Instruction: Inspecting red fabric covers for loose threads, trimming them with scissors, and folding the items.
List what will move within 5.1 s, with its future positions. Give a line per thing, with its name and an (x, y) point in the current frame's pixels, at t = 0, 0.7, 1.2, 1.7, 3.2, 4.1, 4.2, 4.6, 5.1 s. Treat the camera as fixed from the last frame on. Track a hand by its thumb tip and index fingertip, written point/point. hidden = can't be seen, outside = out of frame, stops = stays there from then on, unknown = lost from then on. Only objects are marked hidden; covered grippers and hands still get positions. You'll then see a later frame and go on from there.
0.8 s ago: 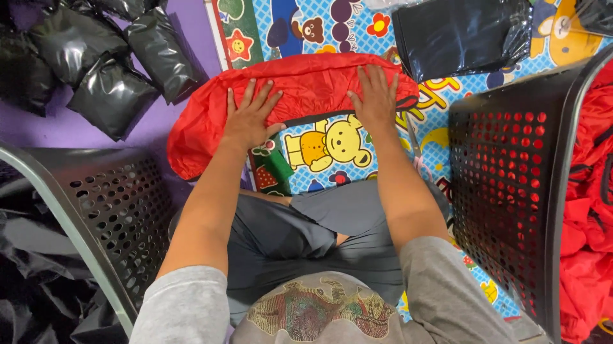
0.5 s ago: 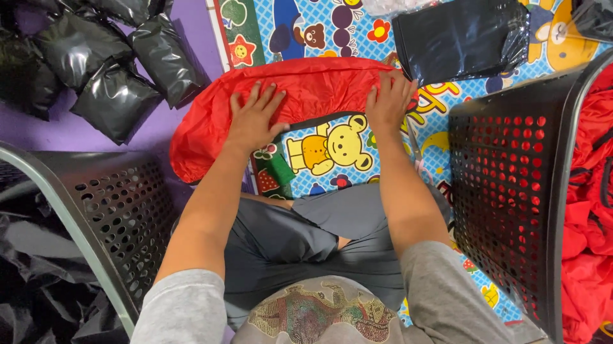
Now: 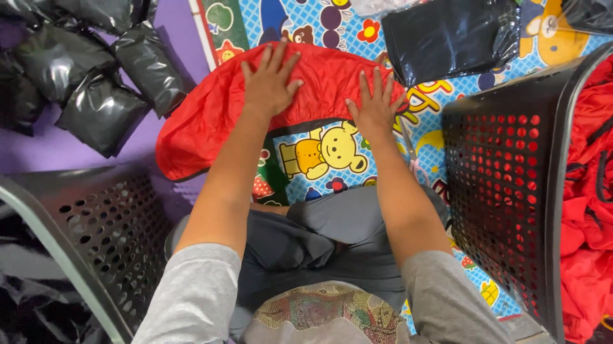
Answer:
red fabric cover with black trim: (283, 97) (288, 95) (295, 94) (300, 93) (366, 87) (304, 94) (303, 96) (299, 100) (290, 103)
left hand: (301, 82)/(296, 53) (300, 107)/(296, 76) (299, 103)/(293, 75) (287, 103)/(295, 74) (236, 132)/(241, 121) (256, 143)/(255, 123) (251, 133)/(256, 123) (254, 142)/(250, 127) (232, 131)/(233, 136)
right hand: (348, 99)/(364, 72) (398, 94)/(402, 77) (416, 107)/(418, 107) (424, 108)/(425, 100) (486, 86)/(509, 77) (273, 159)/(265, 149) (264, 163)/(258, 148) (279, 155)/(269, 141) (296, 124)/(305, 93)

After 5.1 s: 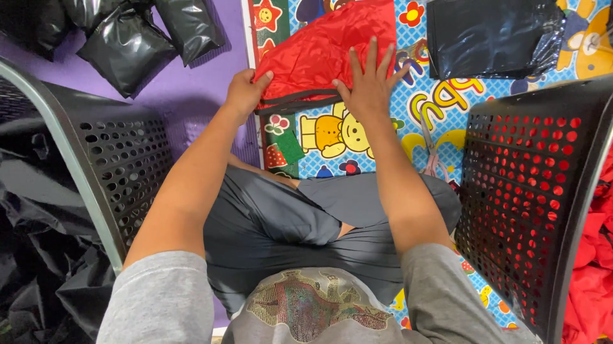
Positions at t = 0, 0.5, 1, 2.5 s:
left hand: (268, 75)/(267, 82) (259, 101)/(262, 72) (272, 80)/(266, 72) (254, 92)/(268, 75)
right hand: (332, 79)/(347, 49) (309, 99)/(306, 71) (306, 94)/(305, 68) (322, 69)/(341, 37)

